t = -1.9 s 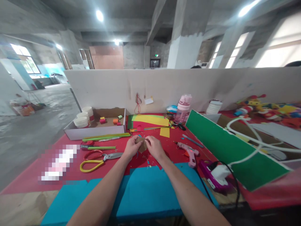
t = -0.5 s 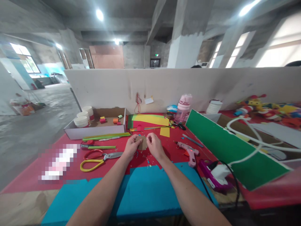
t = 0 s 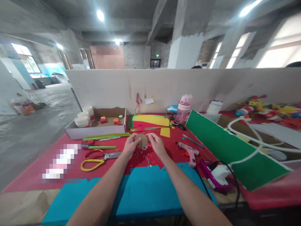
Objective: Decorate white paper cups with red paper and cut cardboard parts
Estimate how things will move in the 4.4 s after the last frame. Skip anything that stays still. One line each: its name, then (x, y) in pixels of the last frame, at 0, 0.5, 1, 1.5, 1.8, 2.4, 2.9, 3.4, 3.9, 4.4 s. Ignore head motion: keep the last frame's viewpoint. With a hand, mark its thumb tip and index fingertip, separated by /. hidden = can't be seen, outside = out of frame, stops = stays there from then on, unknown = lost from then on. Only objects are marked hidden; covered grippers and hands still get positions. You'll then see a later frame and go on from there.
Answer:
left hand: (143, 138)/(140, 138) (142, 138)/(144, 139) (140, 139)/(141, 142) (134, 137)/(136, 137) (139, 135)/(139, 138) (141, 136)/(140, 138) (142, 138)/(142, 140) (139, 140)/(139, 141) (141, 137)/(140, 140) (139, 139)/(138, 141)
right hand: (149, 136)/(146, 137) (145, 138)/(142, 140) (144, 140)/(141, 143) (146, 138)/(144, 140) (149, 135)/(149, 136) (146, 137)/(144, 135) (144, 138)/(142, 138) (143, 140)/(142, 141) (145, 137)/(143, 137) (143, 139)/(142, 140)

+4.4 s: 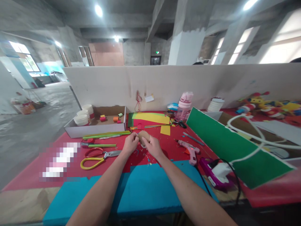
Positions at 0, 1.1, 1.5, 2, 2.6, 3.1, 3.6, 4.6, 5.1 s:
left hand: (138, 137)/(138, 140) (136, 130)/(137, 137) (141, 135)/(138, 136) (144, 138)/(142, 137) (144, 139)/(145, 137) (141, 138)/(143, 141) stops
right hand: (143, 138)/(142, 138) (142, 137)/(140, 142) (149, 136)/(145, 129) (144, 138)/(145, 137) (149, 133)/(147, 136) (144, 135)/(143, 136) (144, 139)/(142, 142) (145, 139)/(145, 141) (146, 141)/(145, 143)

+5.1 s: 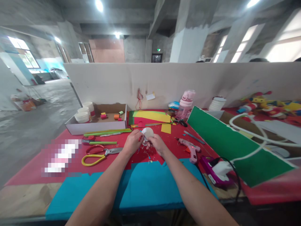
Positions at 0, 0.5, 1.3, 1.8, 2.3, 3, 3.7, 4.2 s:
round cardboard disc: (147, 134) (146, 134) (147, 133) (146, 134) (148, 133) (146, 136) (143, 135) (130, 122)
left hand: (143, 136)/(144, 138) (142, 138)/(143, 139) (142, 136)/(141, 137) (138, 132)/(138, 134) (142, 134)/(141, 133) (135, 132)/(134, 136) (139, 130)/(138, 135) (127, 123)/(127, 124)
right hand: (146, 139)/(146, 141) (146, 138)/(145, 139) (146, 137)/(145, 135) (147, 139)/(144, 135) (146, 137)/(145, 134) (144, 135)/(144, 141) (149, 130)/(147, 136) (152, 130)/(153, 136)

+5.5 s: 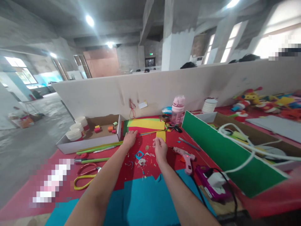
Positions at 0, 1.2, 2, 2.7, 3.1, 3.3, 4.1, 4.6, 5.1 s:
scissors with yellow and red handles: (92, 175) (92, 175) (92, 175) (92, 175) (94, 173) (93, 177) (97, 154) stops
pile of small paper and cardboard scraps: (142, 163) (142, 163) (145, 164) (145, 170) (132, 167) (134, 170) stops
left hand: (134, 137)/(138, 133) (152, 144)/(155, 140) (145, 144)/(144, 143) (147, 159)/(151, 151) (88, 176)/(98, 165) (89, 181)/(100, 168) (97, 161)/(101, 161) (115, 167)/(109, 158) (132, 142)/(129, 137)
right hand: (156, 137)/(153, 141) (166, 138)/(159, 139) (156, 148)/(152, 148) (152, 148)/(151, 144) (135, 159)/(138, 151) (135, 155)/(134, 149) (143, 153)/(140, 156) (142, 154)/(140, 159) (142, 154)/(141, 160)

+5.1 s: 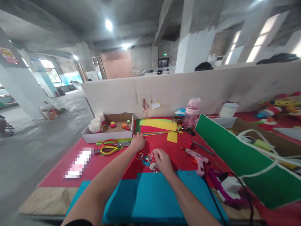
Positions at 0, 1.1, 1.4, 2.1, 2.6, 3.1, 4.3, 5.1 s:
left hand: (145, 139)/(142, 134) (149, 150)/(149, 148) (141, 146)/(137, 143) (146, 139)/(143, 140) (148, 141)/(147, 142) (142, 168)/(140, 147) (163, 185)/(157, 186) outside
right hand: (155, 150)/(153, 156) (159, 148)/(155, 151) (158, 148)/(155, 152) (158, 148)/(155, 152) (159, 147)/(156, 150) (173, 144)/(165, 141) (171, 143)/(162, 146) (144, 161)/(141, 152)

